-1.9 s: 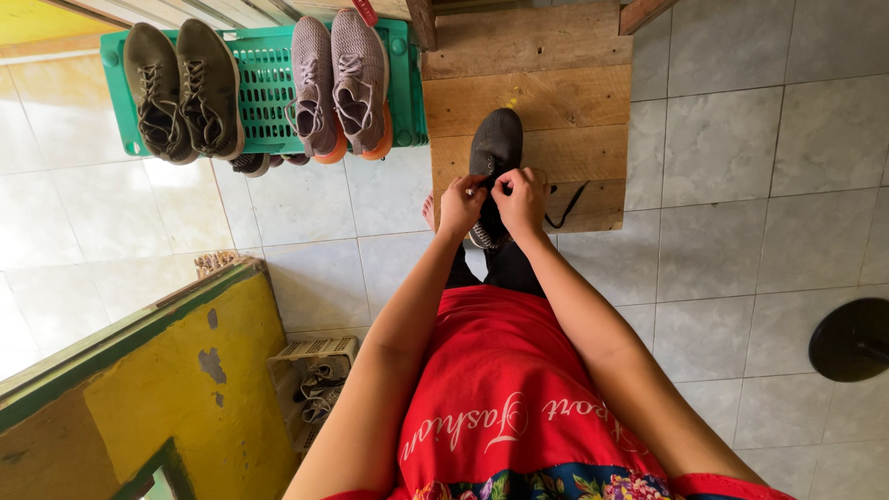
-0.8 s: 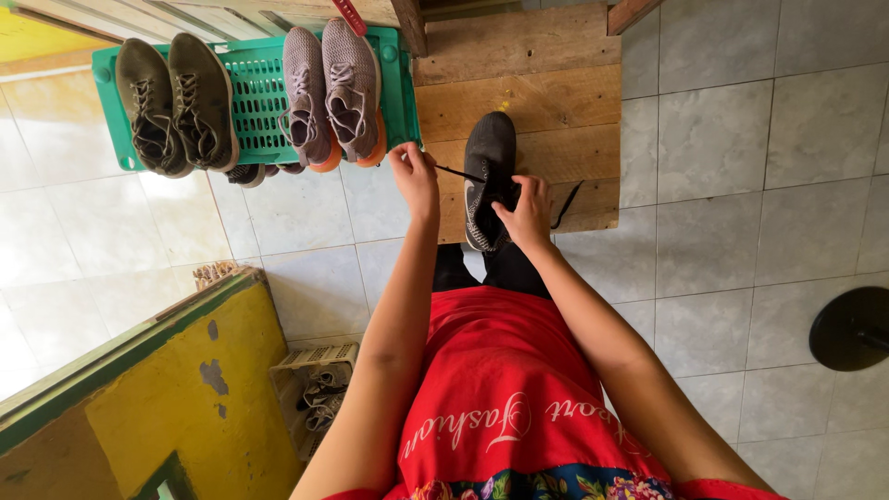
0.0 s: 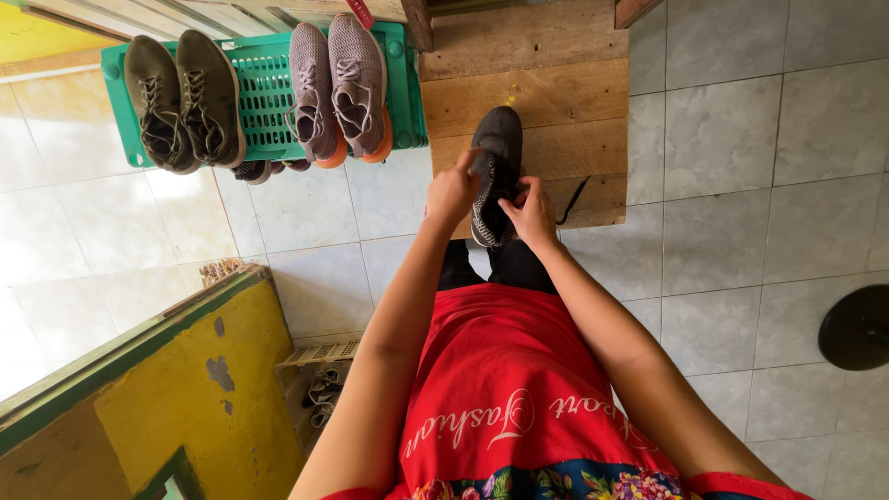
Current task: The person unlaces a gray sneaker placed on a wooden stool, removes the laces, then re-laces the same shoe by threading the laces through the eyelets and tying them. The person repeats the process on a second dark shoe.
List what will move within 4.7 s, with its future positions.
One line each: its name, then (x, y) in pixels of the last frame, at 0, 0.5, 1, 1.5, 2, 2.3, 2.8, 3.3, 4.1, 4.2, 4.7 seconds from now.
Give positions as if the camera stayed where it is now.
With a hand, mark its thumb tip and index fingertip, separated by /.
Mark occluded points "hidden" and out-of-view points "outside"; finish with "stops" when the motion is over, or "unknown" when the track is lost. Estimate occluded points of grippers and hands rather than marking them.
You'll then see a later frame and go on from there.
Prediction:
black shoelace: (479, 153) (470, 160) (466, 155) (470, 168) (469, 170) (469, 171) (515, 183) (545, 200) (537, 208) (539, 212) (545, 207)
left hand: (472, 173)/(472, 152) (462, 155)/(458, 156) (467, 170)/(468, 163) (502, 188)/(499, 192) (503, 191)/(499, 192) (504, 193)/(501, 190) (491, 199)/(460, 182) (487, 202)/(465, 186) (484, 198)/(479, 181) stops
right hand: (501, 201)/(522, 182) (503, 200)/(524, 182) (505, 199)/(521, 188) (511, 194)/(513, 189) (508, 195)/(509, 189) (516, 187)/(514, 188) (524, 190)/(524, 177) (582, 172)/(588, 162) (541, 214)/(543, 217) (548, 210)/(552, 216) (570, 186)/(582, 186)

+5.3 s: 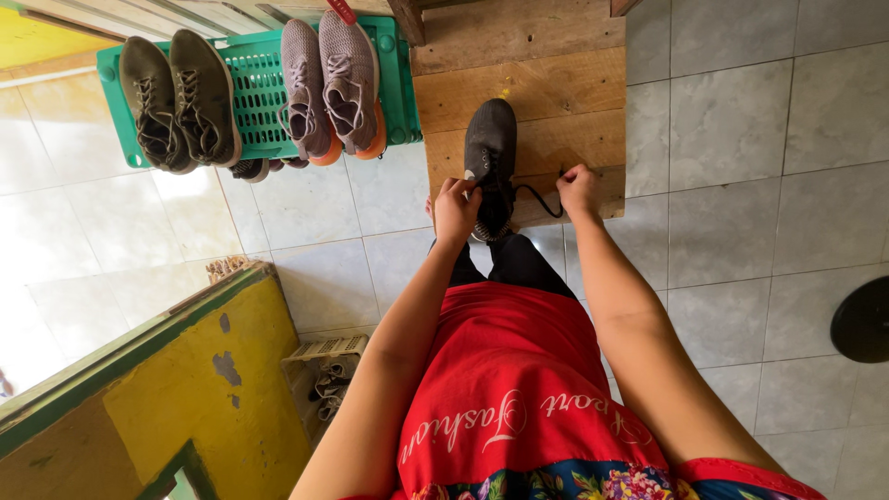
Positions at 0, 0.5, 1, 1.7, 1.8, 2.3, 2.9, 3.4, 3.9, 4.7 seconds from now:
black shoelace: (542, 200) (541, 202) (539, 201) (485, 177) (485, 178) (466, 166) (457, 166) (467, 167) (473, 169) (518, 160)
left hand: (478, 191)/(474, 185) (479, 193)/(477, 183) (480, 190)/(476, 179) (478, 187)/(476, 177) (480, 186)/(476, 176) (440, 150)/(444, 153) (427, 154)/(427, 155) (448, 163)/(442, 165) (465, 173)/(452, 166) (478, 165)/(463, 160)
right hand: (558, 177)/(566, 175) (557, 171)/(565, 171) (553, 178)/(561, 176) (486, 181)/(493, 182) (486, 181)/(492, 181) (497, 198)/(513, 171) (502, 196)/(526, 171) (504, 195)/(526, 176) (518, 174)/(530, 172) (514, 172)/(512, 166)

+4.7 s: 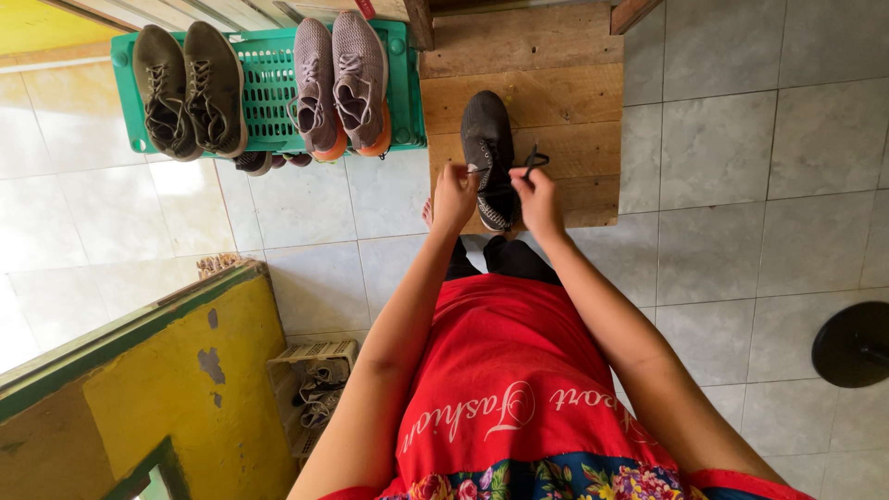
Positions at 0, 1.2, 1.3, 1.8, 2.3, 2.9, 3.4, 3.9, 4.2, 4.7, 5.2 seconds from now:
dark gray knit sneaker: (489, 160) (485, 154) (482, 167) (349, 219) (242, 225) (236, 166) (209, 140) (214, 132) stops
dark gray knit sneaker: (253, 162) (253, 162) (253, 162) (253, 162) (253, 162) (253, 162) (253, 162) (253, 142) (247, 143) (263, 147) (276, 170)
black shoelace: (517, 168) (483, 178) (480, 186) (353, 230) (246, 228) hidden hidden hidden hidden hidden hidden
left hand: (479, 171)/(463, 166) (485, 198)/(469, 201) (475, 207)/(463, 209) (357, 263)/(354, 261) (253, 255)/(254, 261) (232, 181)/(239, 192) (219, 130)/(212, 134) (261, 152)/(251, 140) (254, 164)/(246, 155) (268, 177)/(266, 168) (277, 216)/(271, 205)
right hand: (513, 180)/(511, 174) (497, 199)/(498, 191) (493, 197)/(501, 179) (372, 247)/(376, 217) (277, 243)/(280, 228) (255, 173)/(262, 160) (294, 157)/(296, 149) (312, 140)/(322, 135) (287, 147)/(291, 142) (285, 162)/(292, 161) (292, 164)/(293, 163)

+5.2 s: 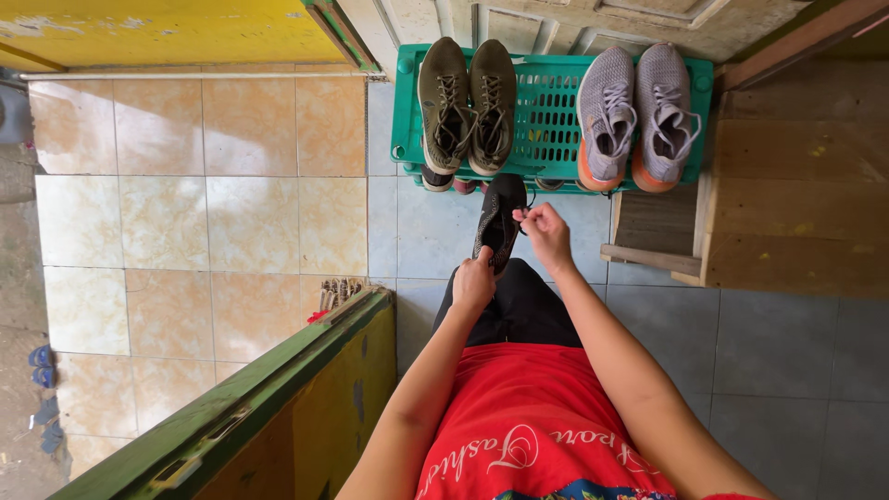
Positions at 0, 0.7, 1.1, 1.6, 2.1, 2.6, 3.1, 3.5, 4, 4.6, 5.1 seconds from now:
dark gray knit sneaker: (500, 222) (672, 258) (806, 230) (776, 186) (758, 181) (777, 183) (764, 192) (795, 182) (772, 189) (758, 196) (756, 196)
black shoelace: (522, 211) (749, 278) outside outside (886, 181) (802, 181) (797, 183) (833, 179) (824, 180) (811, 186) (802, 186)
left hand: (492, 268)/(489, 256) (668, 313)/(661, 292) (769, 280)/(771, 261) (740, 260)/(748, 244) (751, 259)/(740, 244) (756, 250)/(744, 237) (755, 263)/(744, 255) (832, 207)/(818, 198) (772, 207)/(760, 208) (755, 196)/(757, 189) (756, 195)/(756, 189)
right hand: (526, 219)/(529, 218) (832, 257)/(830, 257) outside outside outside (760, 227)/(760, 218) (816, 213)/(827, 208) (824, 216)/(819, 210) (805, 212)/(806, 208) (766, 192)/(771, 187) (760, 189)/(764, 184)

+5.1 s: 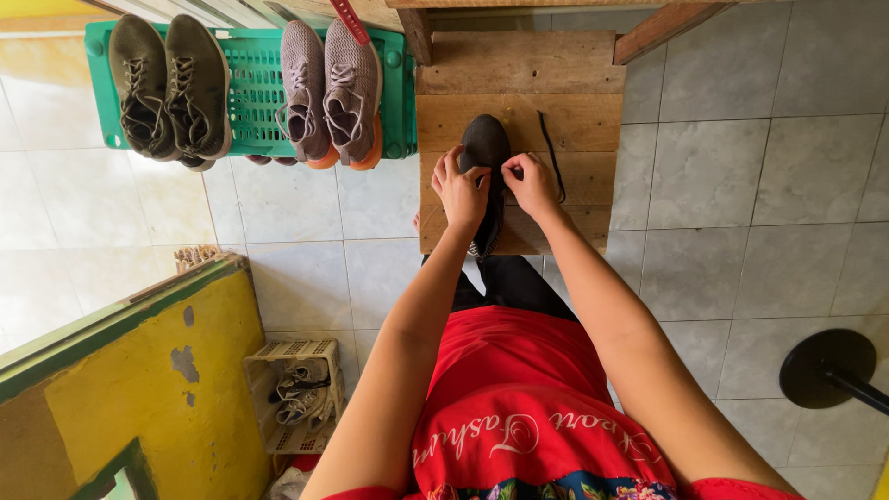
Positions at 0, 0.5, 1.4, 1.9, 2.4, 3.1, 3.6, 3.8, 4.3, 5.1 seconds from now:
left hand: (489, 180)/(488, 173) (491, 181)/(490, 172) (491, 181)/(487, 176) (484, 189)/(480, 181) (480, 190)/(471, 178) (474, 181)/(475, 180) (478, 177)/(474, 174) (478, 179)/(477, 171) (473, 179)/(472, 174) (460, 182)/(454, 180)
right hand: (504, 171)/(507, 166) (501, 170)/(504, 168) (505, 174)/(507, 166) (491, 183)/(491, 177) (489, 182)/(490, 175) (485, 183)/(488, 183) (487, 183)/(488, 181) (486, 183)/(489, 182) (486, 184)/(489, 182) (486, 191)/(492, 184)

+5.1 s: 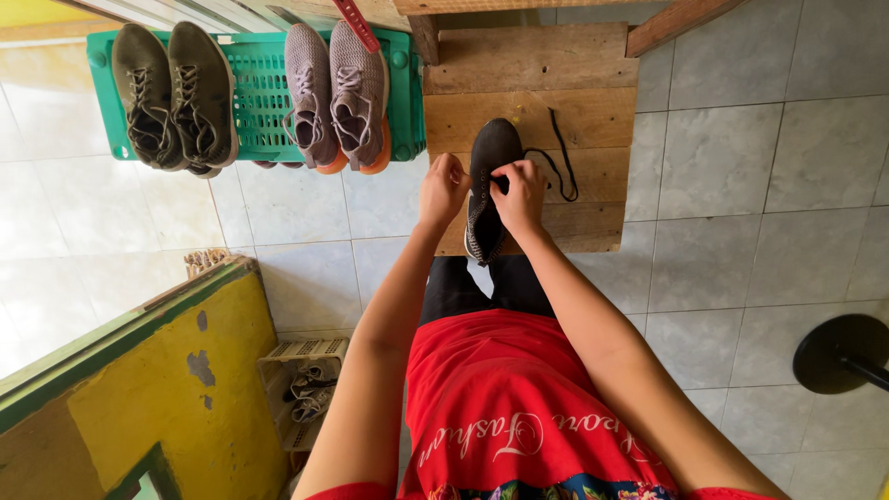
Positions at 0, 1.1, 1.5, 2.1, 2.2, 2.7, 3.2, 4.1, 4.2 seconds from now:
left hand: (465, 174)/(458, 172) (495, 174)/(492, 164) (488, 171)/(481, 173) (486, 198)/(472, 170) (486, 200)/(473, 166) (479, 194)/(474, 169) (480, 185)/(478, 172) (470, 164)/(466, 163) (466, 165)/(464, 164)
right hand: (491, 182)/(498, 175) (500, 174)/(499, 172) (492, 179)/(494, 173) (491, 181)/(496, 180) (491, 183)/(495, 181) (486, 179)/(489, 177) (492, 177)/(496, 185) (479, 196)/(508, 183) (476, 198)/(505, 184)

